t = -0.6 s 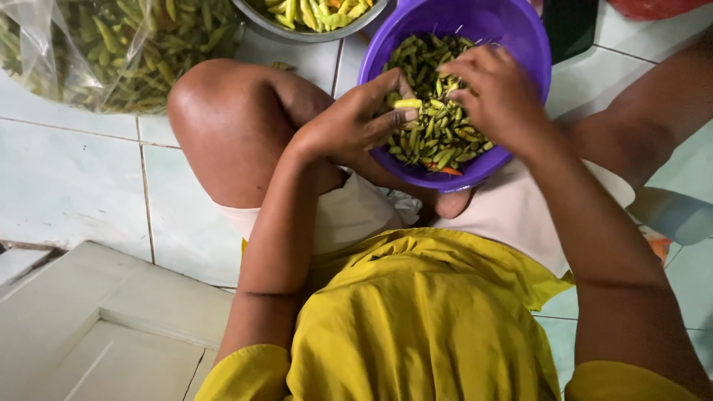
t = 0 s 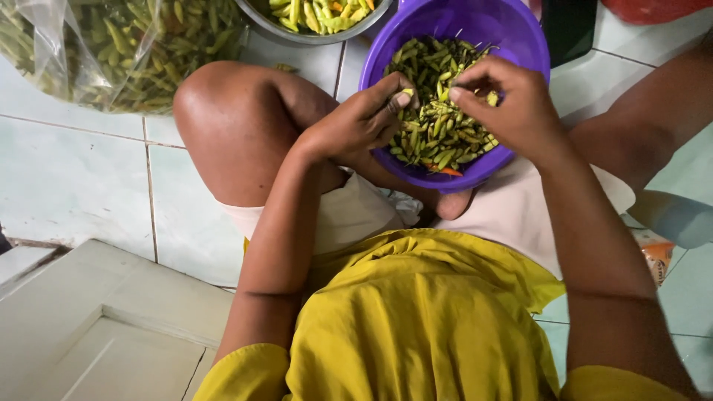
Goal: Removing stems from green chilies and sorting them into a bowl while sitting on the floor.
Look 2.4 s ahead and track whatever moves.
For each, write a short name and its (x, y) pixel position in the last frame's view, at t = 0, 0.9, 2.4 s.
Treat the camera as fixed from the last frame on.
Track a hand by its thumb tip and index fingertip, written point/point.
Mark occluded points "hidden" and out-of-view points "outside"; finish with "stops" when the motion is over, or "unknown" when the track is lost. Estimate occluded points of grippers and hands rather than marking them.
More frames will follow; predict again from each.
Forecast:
left hand: (404, 99)/(409, 107) (397, 87)/(399, 97) (384, 78)/(397, 82)
right hand: (456, 99)/(458, 87) (432, 84)/(422, 70) (393, 98)/(401, 90)

